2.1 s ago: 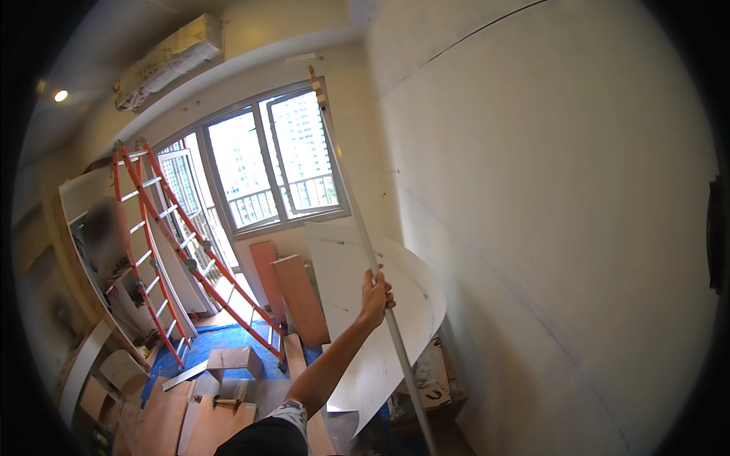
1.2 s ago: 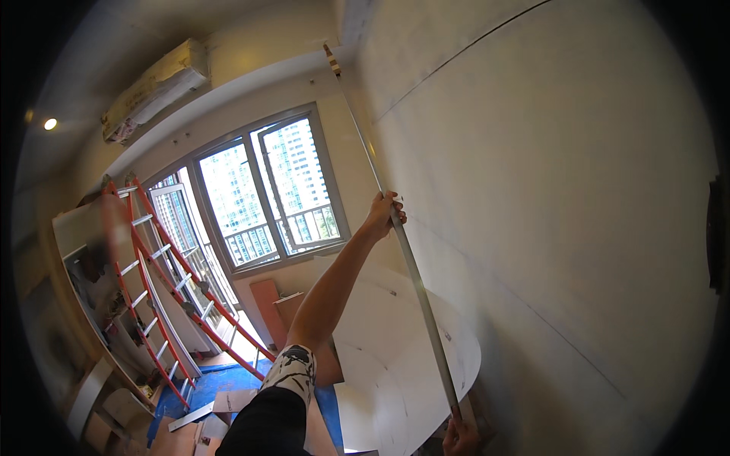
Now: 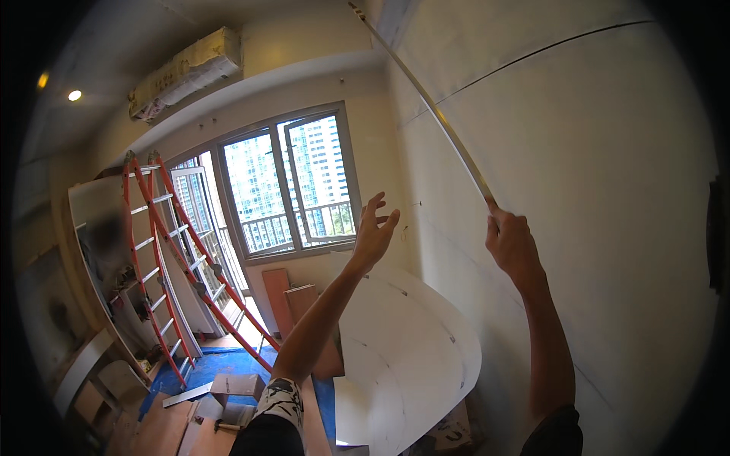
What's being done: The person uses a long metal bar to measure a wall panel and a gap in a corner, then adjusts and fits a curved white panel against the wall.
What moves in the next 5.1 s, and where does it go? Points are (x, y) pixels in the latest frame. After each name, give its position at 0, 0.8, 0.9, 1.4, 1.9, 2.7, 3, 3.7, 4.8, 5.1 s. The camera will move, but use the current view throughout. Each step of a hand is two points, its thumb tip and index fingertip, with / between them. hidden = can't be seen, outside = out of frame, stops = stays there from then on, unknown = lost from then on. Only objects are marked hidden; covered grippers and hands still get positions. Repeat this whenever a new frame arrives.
long metal bar with a brush tip: (435, 111) (426, 105) (425, 129) (423, 214) (434, 208) (446, 199) (449, 201) (444, 192) (443, 204) (433, 165)
left hand: (397, 213)/(381, 196) (417, 218)/(406, 204) (421, 214)/(409, 203) (427, 228)/(418, 220) (444, 236)/(432, 223) (452, 227)/(442, 214) (456, 232)/(445, 217) (447, 217)/(436, 205) (458, 260)/(440, 241) (442, 198)/(427, 185)
right hand: (492, 226)/(493, 207) (474, 224)/(476, 201) (476, 263)/(478, 238) (469, 412)/(473, 392) (483, 418)/(487, 400) (490, 402)/(493, 385) (491, 405)/(495, 390) (495, 388)/(498, 368) (488, 398)/(492, 376) (478, 338)/(482, 314)

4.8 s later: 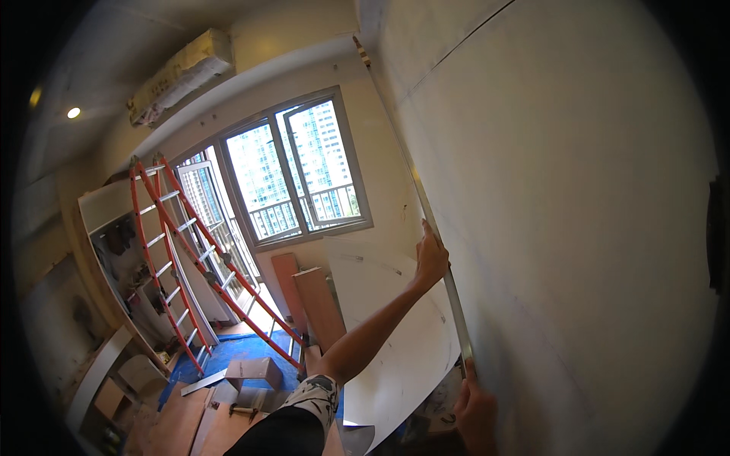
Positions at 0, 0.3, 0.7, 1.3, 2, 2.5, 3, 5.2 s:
long metal bar with a brush tip: (416, 182) (402, 144) (389, 84) (364, 170) (400, 194) (381, 176) (376, 164) (366, 166)
left hand: (439, 238)/(421, 220) (420, 176)/(406, 164) (414, 153)/(410, 153) (405, 187)/(385, 179) (413, 200)/(414, 209) (395, 183)/(399, 189) (388, 174)/(379, 166) (376, 175)/(365, 165)
right hand: (464, 384)/(470, 361) (450, 320)/(456, 295) (442, 203)/(444, 182) (441, 378)/(445, 357) (451, 432)/(459, 422) (434, 416)/(441, 402) (420, 395)/(426, 378) (410, 395)/(410, 394)

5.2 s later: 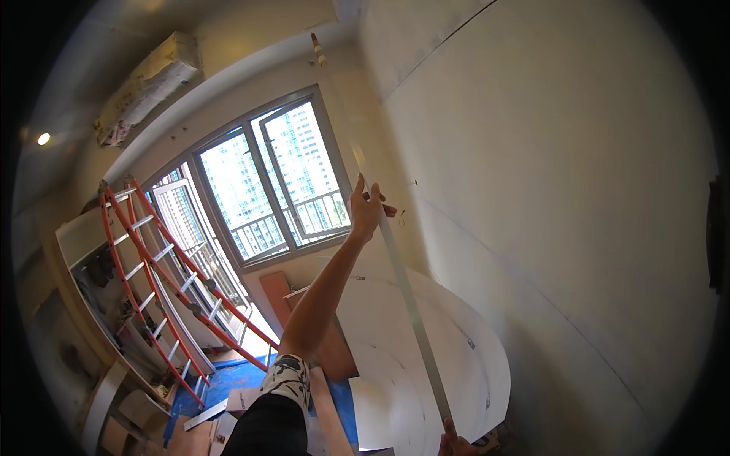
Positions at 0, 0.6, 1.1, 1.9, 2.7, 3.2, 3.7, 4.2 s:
long metal bar with a brush tip: (364, 171) (364, 189) (380, 242) (364, 169) (358, 180) (350, 151) (366, 185) (347, 188)
left hand: (376, 181)/(359, 170) (380, 207)/(362, 193) (400, 259)/(377, 241) (378, 185)/(358, 172) (376, 197)/(358, 182) (363, 149)/(345, 137) (388, 209)/(365, 193) (364, 202)/(341, 186)
right hand: (446, 440)/(446, 438) (434, 445)/(434, 445) outside (441, 439)/(441, 437) (429, 437)/(430, 435) (422, 402)/(421, 401) outside/(441, 455) outside/(435, 455)

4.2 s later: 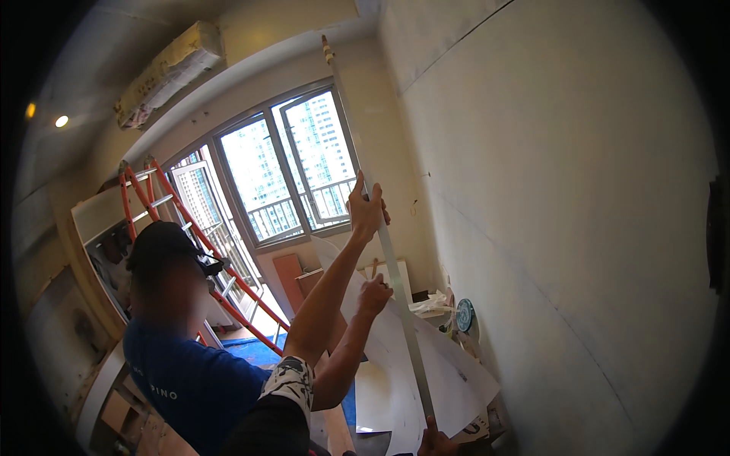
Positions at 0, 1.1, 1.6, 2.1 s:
long metal bar with a brush tip: (365, 173) (348, 180) (351, 195) (415, 281)
left hand: (379, 187)/(359, 172) (351, 162)/(336, 157) (362, 212)/(350, 196) (439, 349)/(431, 341)
right hand: (426, 438)/(426, 434) (400, 427)/(406, 403) (388, 413)/(396, 388) outside

